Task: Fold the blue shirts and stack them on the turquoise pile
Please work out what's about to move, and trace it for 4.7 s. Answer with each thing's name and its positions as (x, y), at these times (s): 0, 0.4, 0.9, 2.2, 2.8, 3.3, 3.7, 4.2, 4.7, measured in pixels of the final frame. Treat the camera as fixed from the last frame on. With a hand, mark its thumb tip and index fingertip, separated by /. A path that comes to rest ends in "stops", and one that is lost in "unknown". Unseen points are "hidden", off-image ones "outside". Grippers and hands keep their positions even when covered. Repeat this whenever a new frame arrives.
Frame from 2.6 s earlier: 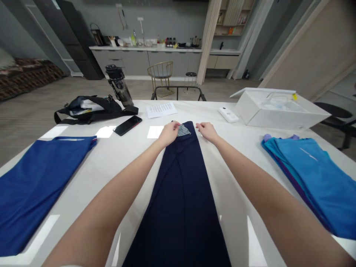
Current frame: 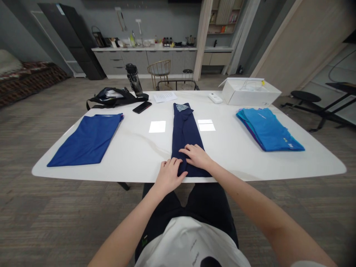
left hand: (185, 171)/(183, 162) (177, 170)/(180, 165) (182, 174)/(187, 169) (180, 106)/(181, 103) (178, 100)/(177, 101) (183, 113)/(184, 111) (182, 125)/(183, 120) (189, 143)/(186, 135) (193, 163)/(190, 150)
right hand: (186, 156)/(180, 151) (188, 161)/(184, 161) (202, 169)/(198, 170) (190, 110)/(193, 111) (190, 103)/(190, 104) (187, 106)/(188, 105) (185, 120)/(183, 118) (187, 135)/(184, 129) (192, 149)/(190, 141)

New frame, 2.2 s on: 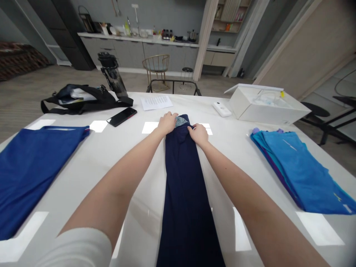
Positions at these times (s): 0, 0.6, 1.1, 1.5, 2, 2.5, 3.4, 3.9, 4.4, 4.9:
navy shirt with patterned collar: (184, 172) (184, 167) (185, 168) (185, 169) (185, 176) (185, 181) (186, 195) (188, 196) (189, 192) (184, 164)
left hand: (176, 120)/(178, 115) (173, 111)/(171, 111) (179, 131)/(180, 127) (177, 152)/(178, 142) (184, 190)/(181, 171) (190, 240)/(186, 207) outside outside (165, 229)/(171, 222) (172, 159)/(171, 153)
right hand: (189, 126)/(192, 127) (189, 117)/(190, 118) (185, 121)/(187, 119) (182, 145)/(178, 139) (182, 173)/(178, 161) (189, 205)/(187, 184) outside/(196, 265) outside (228, 224)/(222, 215) (195, 157)/(200, 161)

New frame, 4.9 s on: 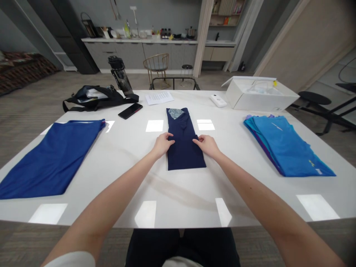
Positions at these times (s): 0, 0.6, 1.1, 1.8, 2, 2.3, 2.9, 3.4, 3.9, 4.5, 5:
navy shirt with patterned collar: (184, 145) (182, 123) (182, 128) (181, 128) (181, 128) (180, 127) (180, 127) (180, 127) (181, 128) (184, 175) (185, 172)
left hand: (175, 141)/(174, 137) (171, 101)/(171, 94) (177, 114)/(179, 108) (177, 117)/(171, 112) (175, 118)/(174, 111) (179, 123)/(178, 118) (179, 133)/(181, 126) (182, 142)/(179, 133) (168, 146)/(170, 146) (166, 200)/(169, 191) (173, 147)/(168, 146)
right hand: (194, 140)/(198, 143) (192, 99)/(194, 104) (184, 111)/(182, 108) (184, 116)/(186, 113) (184, 118)/(186, 113) (180, 122)/(180, 117) (184, 131)/(186, 123) (184, 140)/(186, 131) (196, 147)/(194, 145) (211, 205)/(207, 202) (186, 146)/(191, 146)

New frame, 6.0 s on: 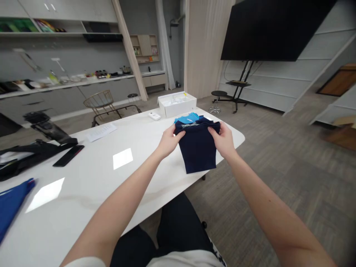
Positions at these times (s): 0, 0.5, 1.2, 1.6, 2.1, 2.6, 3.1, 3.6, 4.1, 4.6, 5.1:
navy shirt with patterned collar: (197, 145) (207, 125) (198, 129) (198, 131) (195, 128) stops
royal blue polo shirt with striped trim: (10, 204) (10, 204) (10, 204) (10, 204) (10, 204) (10, 204) outside outside (25, 218) (86, 195) (98, 182)
left hand: (184, 132)/(185, 127) (195, 111)/(195, 110) (182, 117)/(182, 112) (193, 124)/(188, 120) (196, 152)/(198, 148) (116, 180)/(120, 176) outside outside/(7, 232) (141, 177)/(146, 176) (119, 181)/(120, 177) (111, 178)/(113, 171)
right hand: (208, 128)/(210, 127) (211, 105)/(212, 104) (191, 113)/(192, 111) (192, 120)/(192, 119) (200, 142)/(199, 137) (119, 172)/(118, 173) (23, 211)/(17, 212) (22, 206)/(19, 211) (149, 165)/(150, 165) (170, 156)/(168, 154) (118, 168)/(122, 164)

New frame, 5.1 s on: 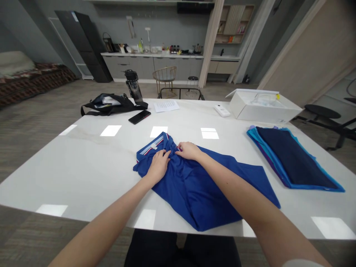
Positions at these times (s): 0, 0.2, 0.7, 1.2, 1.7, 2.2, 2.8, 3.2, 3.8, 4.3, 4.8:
royal blue polo shirt with striped trim: (195, 185) (198, 170) (202, 147) (202, 157) (189, 179) (186, 171) (182, 162) (180, 165) (185, 161) (187, 158) (187, 149)
left hand: (168, 158)/(171, 152) (176, 145)/(180, 140) (198, 133)/(195, 131) (180, 152)/(181, 152) (165, 177)/(171, 175) (178, 136)/(179, 138) (153, 130)/(154, 129) (142, 136)/(143, 130) (156, 134)/(150, 128) (173, 126)/(168, 122) (169, 118)/(167, 116)
right hand: (176, 153)/(179, 149) (185, 141)/(188, 141) (203, 123)/(208, 124) (207, 154)/(213, 156) (182, 200)/(181, 200) (195, 134)/(192, 133) (183, 125)/(184, 126) (172, 132)/(177, 131) (246, 129)/(245, 127) (197, 125)/(197, 121) (201, 117)/(202, 115)

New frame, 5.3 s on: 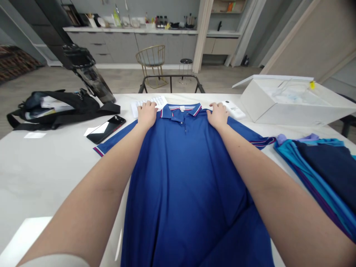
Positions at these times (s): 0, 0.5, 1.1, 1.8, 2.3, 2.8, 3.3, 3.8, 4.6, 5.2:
royal blue polo shirt with striped trim: (188, 178) (186, 179) (192, 216) (195, 254) outside (201, 257) outside outside (197, 255) (190, 204)
left hand: (157, 110)/(156, 107) (164, 159)/(166, 150) outside outside unknown
right hand: (209, 111)/(210, 108) (243, 150)/(242, 148) (260, 241)/(244, 213) outside outside outside outside outside outside (255, 153)/(251, 149)

